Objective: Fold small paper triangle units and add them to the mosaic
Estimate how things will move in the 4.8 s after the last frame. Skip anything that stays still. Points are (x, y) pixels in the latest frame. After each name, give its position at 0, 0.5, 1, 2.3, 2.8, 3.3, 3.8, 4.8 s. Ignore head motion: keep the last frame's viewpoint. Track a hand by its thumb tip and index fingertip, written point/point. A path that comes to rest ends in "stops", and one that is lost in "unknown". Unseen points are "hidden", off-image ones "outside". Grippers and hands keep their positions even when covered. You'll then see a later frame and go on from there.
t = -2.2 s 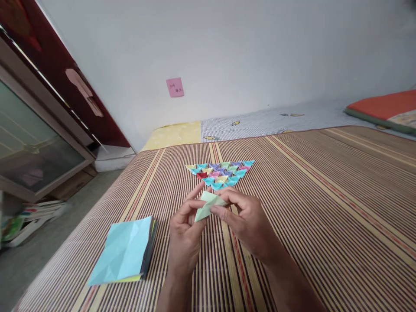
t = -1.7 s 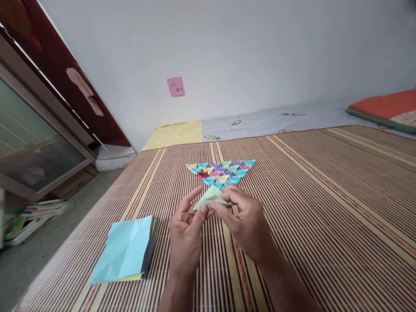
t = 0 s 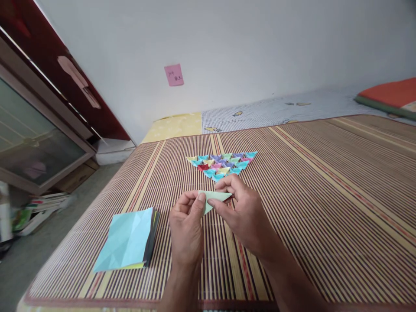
light green folded paper: (213, 198) (211, 201) (214, 206) (217, 195) (217, 194) (210, 199) (216, 205) (202, 194)
left hand: (205, 193)/(202, 196) (205, 192)/(203, 197) (211, 199)/(211, 202) (208, 194)/(217, 207) (207, 194)/(211, 202) (217, 199)/(217, 199) (222, 203)/(218, 210) (206, 194)/(202, 195)
right hand: (212, 199)/(217, 194) (212, 201)/(226, 214) (209, 201)/(210, 205) (218, 188)/(221, 196) (220, 187)/(220, 194) (214, 191)/(216, 199) (218, 196)/(228, 207) (209, 203)/(213, 195)

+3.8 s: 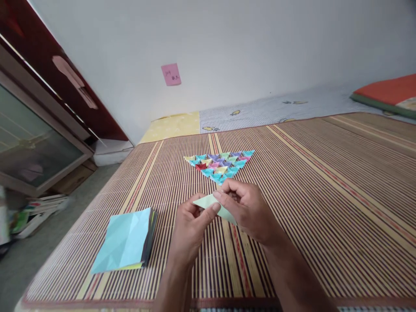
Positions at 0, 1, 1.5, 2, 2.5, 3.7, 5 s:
light green folded paper: (213, 204) (199, 193) (197, 191) (199, 192) (197, 191) (203, 192) (209, 201)
left hand: (218, 202)/(215, 209) (203, 193)/(199, 194) (200, 193)/(197, 195) (200, 193)/(197, 198) (200, 192)/(196, 198) (208, 197)/(201, 197) (221, 204)/(217, 209)
right hand: (215, 195)/(224, 206) (206, 202)/(210, 194) (209, 195)/(205, 193) (210, 195)/(202, 191) (212, 195)/(209, 199) (208, 197)/(216, 206) (216, 189)/(220, 202)

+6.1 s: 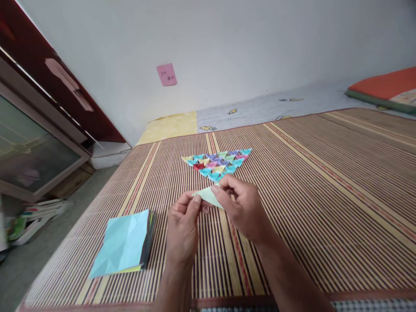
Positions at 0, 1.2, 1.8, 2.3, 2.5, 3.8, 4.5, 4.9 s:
light green folded paper: (209, 196) (204, 197) (209, 197) (204, 202) (203, 201) (210, 202) (203, 205) (204, 204)
left hand: (203, 194)/(205, 197) (204, 197)/(201, 200) (210, 200)/(207, 201) (201, 194)/(202, 199) (200, 193)/(200, 194) (205, 191)/(206, 194) (200, 193)/(201, 194) (208, 194)/(203, 180)
right hand: (213, 187)/(221, 201) (203, 208)/(214, 214) (219, 195)/(233, 208) (215, 194)/(222, 203) (207, 201)/(214, 205) (205, 197)/(200, 195) (202, 198)/(201, 200) (217, 193)/(201, 190)

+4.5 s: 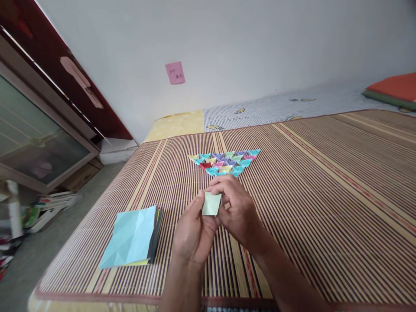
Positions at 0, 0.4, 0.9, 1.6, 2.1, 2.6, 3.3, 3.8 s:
light green folded paper: (211, 204) (212, 202) (218, 202) (225, 200) (217, 194) (214, 193) (214, 197) (213, 198)
left hand: (209, 191)/(210, 192) (217, 193)/(212, 179) (236, 205)/(227, 186) (222, 196)/(219, 186) (216, 197)/(213, 192) (209, 198)/(211, 187) (211, 193)/(205, 199) (210, 192)/(205, 198)
right hand: (210, 196)/(210, 198) (226, 192)/(210, 189) (219, 190)/(221, 200) (222, 184)/(225, 193) (229, 181)/(219, 182) (222, 195)/(218, 188) (219, 194)/(224, 201) (218, 193)/(222, 200)

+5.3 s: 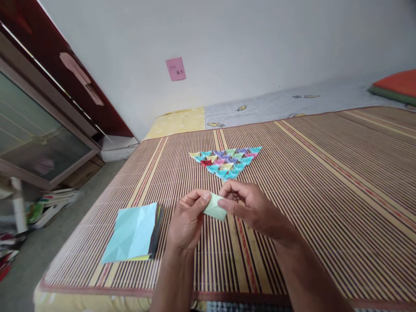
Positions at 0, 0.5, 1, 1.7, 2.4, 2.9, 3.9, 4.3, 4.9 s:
light green folded paper: (214, 206) (217, 207) (228, 216) (210, 184) (210, 187) (207, 182) (208, 190) (210, 193) (211, 198)
left hand: (213, 193)/(213, 200) (216, 196)/(215, 202) (226, 207)/(224, 207) (207, 189)/(205, 190) (208, 190)/(202, 179) (201, 190)/(201, 187) (203, 189)/(198, 187) (206, 191)/(201, 192) (208, 191)/(207, 192)
right hand: (217, 200)/(224, 207) (217, 201)/(232, 213) (221, 205)/(237, 214) (213, 192)/(218, 203) (226, 186)/(212, 185) (220, 186)/(212, 188) (218, 192)/(218, 200) stops

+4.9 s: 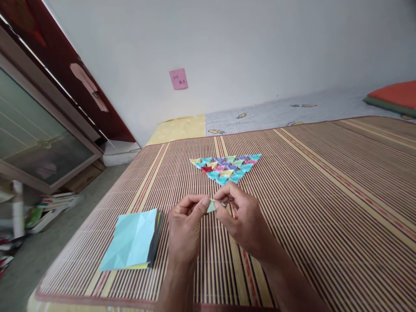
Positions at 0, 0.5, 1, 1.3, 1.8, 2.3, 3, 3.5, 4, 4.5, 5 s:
light green folded paper: (211, 205) (210, 208) (208, 198) (205, 195) (207, 200) (218, 195) (220, 196) (209, 196) (213, 195) (214, 199) (217, 201)
left hand: (208, 198)/(208, 199) (209, 199)/(209, 203) (206, 196)/(202, 202) (203, 195)/(198, 199) (204, 194)/(202, 197) (213, 196)/(209, 191) (221, 202)/(213, 197) (209, 198)/(208, 195) (213, 199)/(212, 197) (213, 199)/(206, 200) (219, 199)/(215, 201)
right hand: (217, 202)/(217, 206) (215, 197)/(220, 212) (206, 204)/(217, 216) (206, 209)/(217, 220) (212, 201)/(215, 212) (221, 196)/(217, 195) (227, 192)/(216, 192) (220, 197)/(210, 199) (220, 195)/(219, 205) (218, 196)/(221, 204) (221, 194)/(218, 202)

